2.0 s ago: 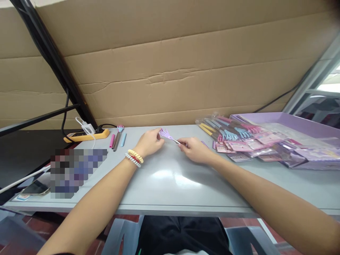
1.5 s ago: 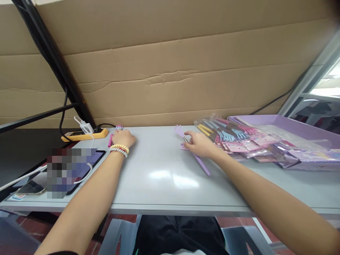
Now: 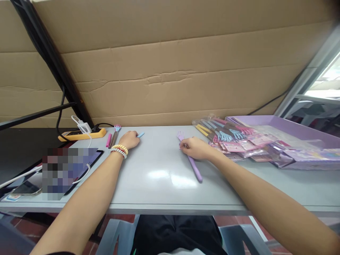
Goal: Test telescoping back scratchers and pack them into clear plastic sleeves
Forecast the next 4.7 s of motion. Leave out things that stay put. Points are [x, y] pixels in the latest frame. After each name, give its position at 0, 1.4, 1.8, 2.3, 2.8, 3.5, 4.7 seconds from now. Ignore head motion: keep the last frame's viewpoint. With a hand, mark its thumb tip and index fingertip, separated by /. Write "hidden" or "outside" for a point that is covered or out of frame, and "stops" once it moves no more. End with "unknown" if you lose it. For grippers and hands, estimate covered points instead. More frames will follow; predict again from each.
purple back scratcher: [190, 158] [190, 159] [198, 142] [196, 152] stops
blue-headed back scratcher with metal shaft: [115, 139] [115, 139] [115, 139] [115, 139] [115, 139] [116, 133] [186, 136]
left hand: [137, 139]/[138, 138] [140, 137]/[134, 133] [144, 138]/[142, 135] [150, 142]/[151, 141] [147, 142]/[147, 143] [123, 136]/[118, 134] [168, 142]/[168, 138]
right hand: [184, 149]/[182, 150] [183, 152]/[194, 154] [195, 139]/[197, 143] [191, 148]/[195, 150] [187, 148]/[194, 150] [187, 148]/[193, 149] [182, 133]/[180, 144]

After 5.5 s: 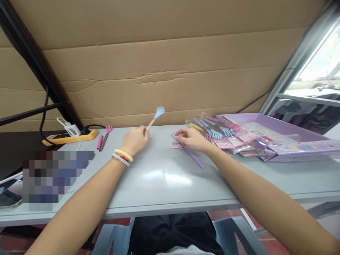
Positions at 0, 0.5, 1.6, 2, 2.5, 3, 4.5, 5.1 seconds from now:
purple back scratcher: [188, 151] [188, 151] [188, 151] [188, 151] [189, 150] [190, 149] [171, 139] [167, 139]
blue-headed back scratcher with metal shaft: [151, 123] hidden [117, 137] [113, 139] stops
clear plastic sleeve: hidden hidden [271, 130] [209, 113] [157, 141] [145, 131] [153, 135] [155, 136]
right hand: [176, 137]/[176, 137] [199, 122]/[198, 124] [263, 120]/[272, 121] [204, 102]/[204, 102] [168, 145]/[169, 143] [181, 140]/[185, 144] [170, 137]/[175, 142] [169, 142]/[171, 139]

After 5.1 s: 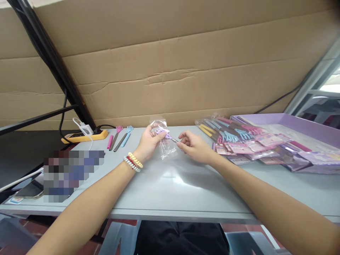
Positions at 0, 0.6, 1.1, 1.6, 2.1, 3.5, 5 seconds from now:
purple back scratcher: [175, 141] [160, 138] [159, 137] [159, 138] [159, 138] [159, 135] [166, 129]
clear plastic sleeve: [163, 137] [147, 128] [152, 129] [153, 130] [154, 132] [150, 125] [163, 128]
left hand: [168, 132]/[160, 126] [146, 120]/[141, 119] [155, 124]/[149, 123] [158, 125]/[156, 127] [160, 126]/[156, 130] [160, 126]/[153, 125] [173, 137]/[168, 130]
right hand: [177, 144]/[179, 141] [177, 159]/[173, 149] [171, 161]/[171, 152] [172, 159]/[170, 147] [170, 158]/[165, 145] [170, 156]/[168, 140] [173, 156]/[169, 140]

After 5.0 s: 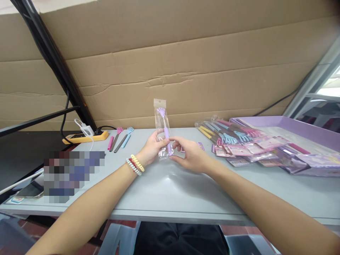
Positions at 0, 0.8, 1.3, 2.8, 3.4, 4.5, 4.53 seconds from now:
purple back scratcher: [166, 131] [169, 128] [173, 117] [162, 124] [160, 124] stops
clear plastic sleeve: [163, 130] [169, 123] [174, 110] [159, 115] [155, 113] [154, 117] [154, 118]
left hand: [172, 139]/[168, 131] [179, 142]/[173, 136] [180, 147]/[177, 143] [172, 137]/[170, 135] [173, 136]/[174, 140] [180, 149]/[176, 144] [180, 149]/[175, 144]
right hand: [172, 157]/[169, 142] [169, 154]/[171, 140] [171, 148]/[173, 137] [171, 151]/[172, 153] [176, 146]/[177, 149] [178, 143]/[183, 145] [178, 143]/[183, 145]

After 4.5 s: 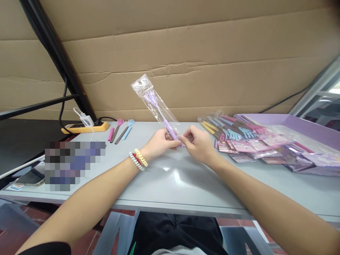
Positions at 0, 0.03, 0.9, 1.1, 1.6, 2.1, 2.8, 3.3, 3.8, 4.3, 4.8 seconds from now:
purple back scratcher: [163, 117] [163, 118] [174, 129] [175, 136] [177, 136] [185, 122] [188, 125] [170, 130] [168, 134] stops
clear plastic sleeve: [158, 108] [158, 109] [175, 125] [178, 134] [179, 134] [188, 119] [192, 123] [175, 130] [172, 135] stops
small pink label card: hidden hidden hidden hidden hidden hidden hidden [188, 144] [188, 143] [194, 134] [194, 131]
left hand: [184, 142]/[179, 138] [184, 143]/[179, 137] [178, 150]/[179, 142] [176, 152]/[178, 148] [178, 147]/[180, 146] [180, 141]/[177, 139] [182, 143]/[176, 139] [157, 138]/[155, 136] [157, 139]/[154, 137] [157, 140]/[154, 138] [156, 142]/[153, 139]
right hand: [182, 136]/[187, 139] [182, 136]/[187, 139] [175, 145]/[184, 152] [174, 148]/[185, 156] [177, 143]/[188, 152] [177, 144]/[182, 150] [175, 143]/[184, 152] [194, 142]/[198, 139] [185, 145]/[191, 142] [195, 135]/[199, 138] [196, 133]/[196, 137]

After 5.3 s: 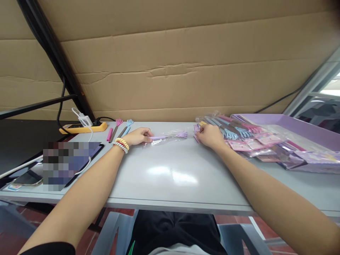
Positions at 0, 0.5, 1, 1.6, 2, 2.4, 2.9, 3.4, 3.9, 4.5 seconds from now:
right hand: [200, 135]/[200, 136] [201, 135]/[200, 130] [199, 131]/[199, 133] [198, 134]/[194, 127] [201, 134]/[196, 130] [200, 134]/[200, 131] [201, 134]/[196, 127] [201, 136]/[200, 135] [197, 135]/[199, 134] [199, 132]/[201, 132]

